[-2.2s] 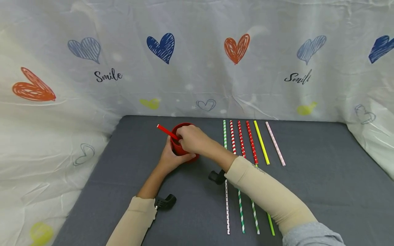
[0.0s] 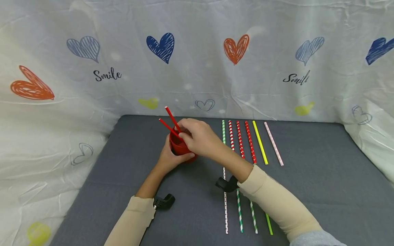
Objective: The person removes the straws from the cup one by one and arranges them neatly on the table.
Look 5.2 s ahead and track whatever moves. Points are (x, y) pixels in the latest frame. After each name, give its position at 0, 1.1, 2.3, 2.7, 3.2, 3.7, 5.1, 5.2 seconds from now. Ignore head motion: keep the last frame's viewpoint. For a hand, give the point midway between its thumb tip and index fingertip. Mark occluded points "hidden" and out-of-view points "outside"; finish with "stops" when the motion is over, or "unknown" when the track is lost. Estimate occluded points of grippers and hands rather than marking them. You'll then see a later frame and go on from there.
solid red straw: (177, 126) (194, 119) (211, 145) (218, 156) (232, 168) (245, 179) (278, 199) (278, 199)
right hand: (176, 133) (189, 127) (207, 142) (214, 148) (225, 163) (239, 177) (272, 197) (272, 197)

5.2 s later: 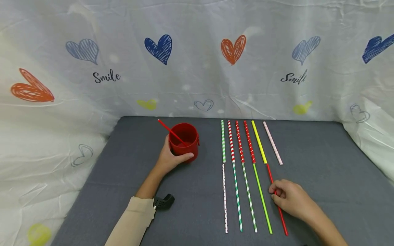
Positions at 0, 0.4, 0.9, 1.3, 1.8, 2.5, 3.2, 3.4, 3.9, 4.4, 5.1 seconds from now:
right hand: (271, 196) (272, 197) (273, 194) (270, 182) (253, 169) (219, 161) (187, 139) (181, 138) (176, 141) (178, 140) (176, 138)

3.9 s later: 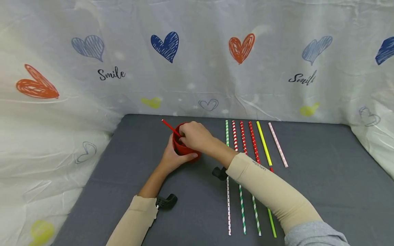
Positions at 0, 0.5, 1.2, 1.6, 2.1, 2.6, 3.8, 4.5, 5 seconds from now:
solid red straw: (178, 134) (179, 133) (180, 133) (184, 124) (188, 123) (192, 128) (226, 167) (251, 178) (263, 185)
right hand: (180, 140) (182, 139) (181, 137) (182, 129) (185, 127) (189, 135) (224, 169) (249, 178) (261, 183)

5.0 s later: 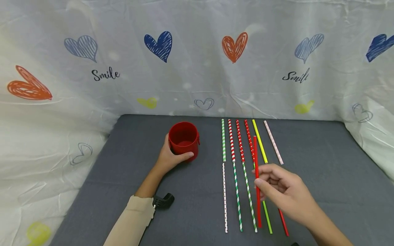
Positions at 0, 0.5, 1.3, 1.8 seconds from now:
solid red straw: (257, 182) (272, 189) (289, 199) (293, 202)
right hand: (255, 180) (269, 185) (283, 196) (289, 199)

